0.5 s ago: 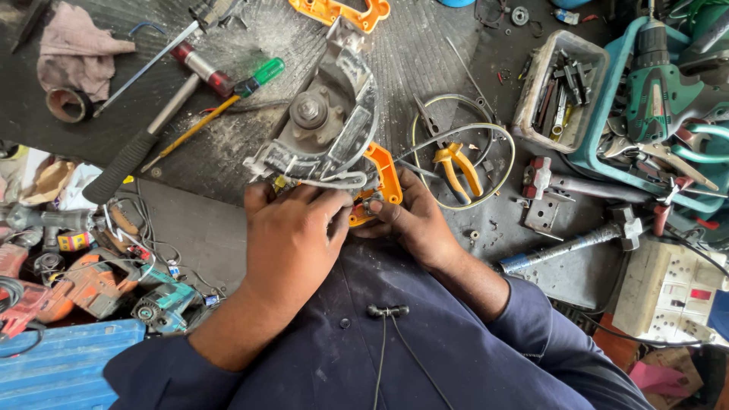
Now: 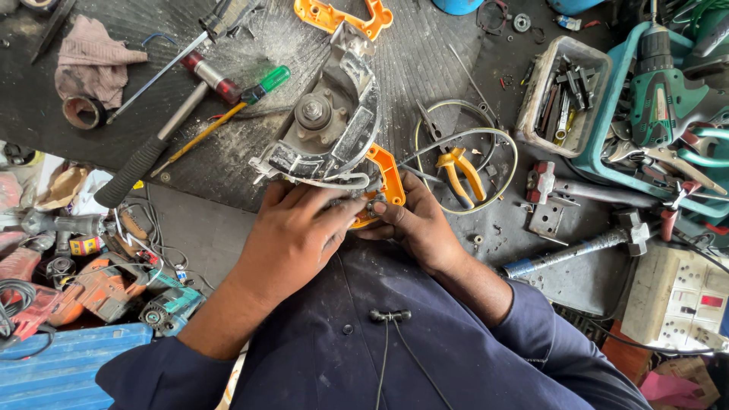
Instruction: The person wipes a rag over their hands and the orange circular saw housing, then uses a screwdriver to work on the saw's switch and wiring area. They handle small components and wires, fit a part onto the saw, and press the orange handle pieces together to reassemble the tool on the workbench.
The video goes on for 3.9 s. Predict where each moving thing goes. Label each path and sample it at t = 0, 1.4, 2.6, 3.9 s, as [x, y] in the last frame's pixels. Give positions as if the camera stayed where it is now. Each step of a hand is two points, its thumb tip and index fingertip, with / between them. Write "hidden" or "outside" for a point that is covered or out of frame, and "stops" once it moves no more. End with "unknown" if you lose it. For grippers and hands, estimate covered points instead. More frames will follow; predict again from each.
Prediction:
orange handle cover half: [342, 17] [342, 17] [311, 44] [272, 299]
left hand: [346, 225]/[361, 199] [332, 236]/[336, 211] [205, 229]/[212, 225] [241, 274]/[254, 249]
right hand: [378, 206]/[374, 177] [381, 207]/[376, 184] [335, 88]/[331, 47] [363, 275]/[374, 260]

